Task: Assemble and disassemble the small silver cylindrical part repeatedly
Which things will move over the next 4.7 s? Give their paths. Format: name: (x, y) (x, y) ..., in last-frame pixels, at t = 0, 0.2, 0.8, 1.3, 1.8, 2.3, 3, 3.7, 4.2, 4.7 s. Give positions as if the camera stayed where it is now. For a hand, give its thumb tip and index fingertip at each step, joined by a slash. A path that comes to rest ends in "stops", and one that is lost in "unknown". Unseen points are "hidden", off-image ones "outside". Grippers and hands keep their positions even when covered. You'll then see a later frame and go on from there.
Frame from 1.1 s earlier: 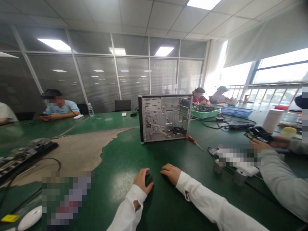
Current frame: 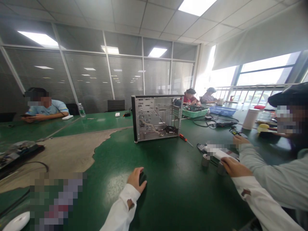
silver cylindrical part: (205, 160) (205, 160) (205, 160) (206, 159) (191, 160) (141, 164) (142, 166) (143, 167) (145, 169) (140, 169)
left hand: (144, 182)/(144, 169) (144, 182)/(144, 169) (144, 182)/(144, 169) (143, 182)/(143, 169) (143, 182)/(143, 169) (143, 177)/(138, 163) (142, 177)/(138, 163) (144, 179)/(143, 162) (148, 178)/(142, 161) (138, 165)/(138, 167)
right hand: (222, 162)/(222, 161) (222, 161)/(222, 160) (222, 162)/(224, 163) (209, 162)/(205, 154) (192, 161)/(190, 156) (143, 170)/(139, 157) (147, 172)/(143, 161) (145, 172)/(142, 165) (145, 173)/(145, 169) (145, 173)/(142, 161)

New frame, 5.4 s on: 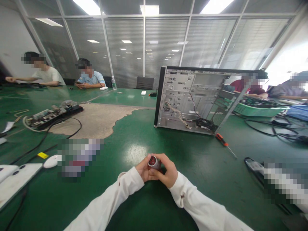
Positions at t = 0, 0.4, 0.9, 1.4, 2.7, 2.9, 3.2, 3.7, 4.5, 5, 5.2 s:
silver cylindrical part: (154, 162) (158, 157) (160, 153) (158, 157) (154, 163) (153, 163) (150, 162) (151, 162) (142, 154) (142, 154) (149, 159)
tiny dark metal gear: hidden hidden hidden hidden hidden hidden hidden (155, 157) (165, 155) stops
left hand: (150, 155)/(160, 163) (147, 151)/(157, 161) (149, 157)/(153, 151) (156, 169)/(158, 153) (159, 169)/(156, 155) (156, 169)/(156, 155) (153, 166)/(153, 153) (155, 166)/(155, 155) (140, 160)/(140, 145) (139, 160)/(140, 145) (143, 160)/(144, 149)
right hand: (153, 171)/(152, 156) (156, 165)/(156, 154) (159, 157)/(162, 150) (157, 162)/(159, 152) (154, 168)/(153, 158) (156, 169)/(152, 156) (158, 165)/(153, 158) (157, 159)/(156, 156) (176, 156)/(168, 151) (174, 155)/(168, 149) (161, 166)/(159, 151)

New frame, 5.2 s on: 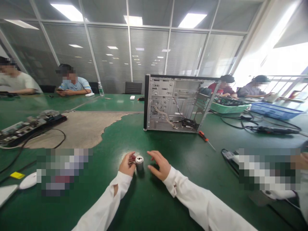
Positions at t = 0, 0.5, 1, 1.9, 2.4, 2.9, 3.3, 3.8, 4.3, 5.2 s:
silver cylindrical part: (140, 163) (181, 184) (201, 180) (235, 174) stops
silver cylindrical part: hidden (262, 201) (262, 201) (262, 201) (262, 201) (262, 201) hidden hidden hidden (145, 160)
left hand: (134, 164)/(135, 153) (143, 175)/(146, 160) (143, 172)/(146, 160) (130, 204)/(135, 191) unknown
right hand: (151, 167)/(148, 154) (179, 191)/(178, 171) (228, 182)/(227, 172) (154, 161)/(150, 161) (157, 160)/(152, 161) (200, 156)/(197, 151) (237, 166)/(238, 165) (239, 167)/(242, 169) unknown

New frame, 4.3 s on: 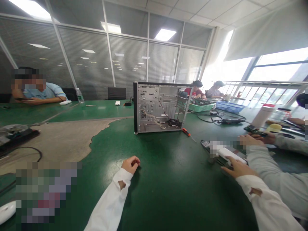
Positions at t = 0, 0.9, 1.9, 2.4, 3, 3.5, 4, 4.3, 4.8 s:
silver cylindrical part: hidden (146, 157) (162, 163) (160, 160) (162, 164) (165, 159) (166, 153) stops
left hand: (135, 164)/(139, 163) (142, 166)/(141, 153) (156, 174)/(154, 162) (153, 167)/(149, 162) (155, 167)/(153, 168) (153, 168)/(159, 169) (153, 171)/(158, 162) (160, 177)/(159, 160) (165, 184)/(154, 159)

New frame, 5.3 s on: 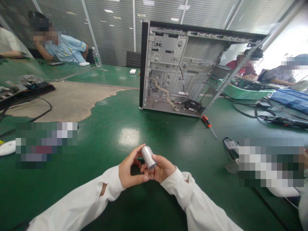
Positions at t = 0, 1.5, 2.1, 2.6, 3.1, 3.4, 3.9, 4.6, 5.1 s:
silver cylindrical part: (149, 157) (148, 155) (147, 154) (142, 151) (139, 150) (139, 150) (151, 169) (213, 181) (257, 191)
tiny dark metal gear: hidden hidden (148, 151) (159, 148) (158, 154) stops
left hand: (147, 178)/(144, 146) (144, 166)/(147, 148) (150, 161)/(151, 149) (146, 158)/(146, 147) (138, 158)/(139, 145) (138, 157)/(139, 145) (148, 177)/(152, 160) (135, 149)/(137, 145) (132, 145)/(133, 141)
right hand: (152, 154)/(142, 165) (146, 162)/(147, 148) (151, 154)/(148, 148) (161, 151)/(158, 148) (167, 149)/(166, 143) (169, 148)/(168, 142) (155, 178)/(152, 163) (211, 185)/(221, 173) (206, 184)/(207, 168)

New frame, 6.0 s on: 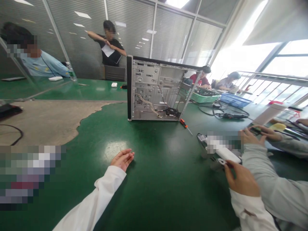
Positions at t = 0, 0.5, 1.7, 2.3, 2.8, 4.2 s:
silver cylindrical part: (206, 153) (206, 153) hidden (167, 159) (133, 159) (138, 160)
left hand: (130, 155)/(130, 151) (130, 155)/(130, 151) (129, 156)/(129, 151) (132, 157)/(131, 153) (136, 161)/(130, 148) (135, 155)/(135, 153)
right hand: (225, 166)/(224, 161) (226, 163)/(225, 159) (206, 154)/(203, 144) (167, 161)/(164, 152) (136, 170)/(134, 149) (147, 172)/(143, 160)

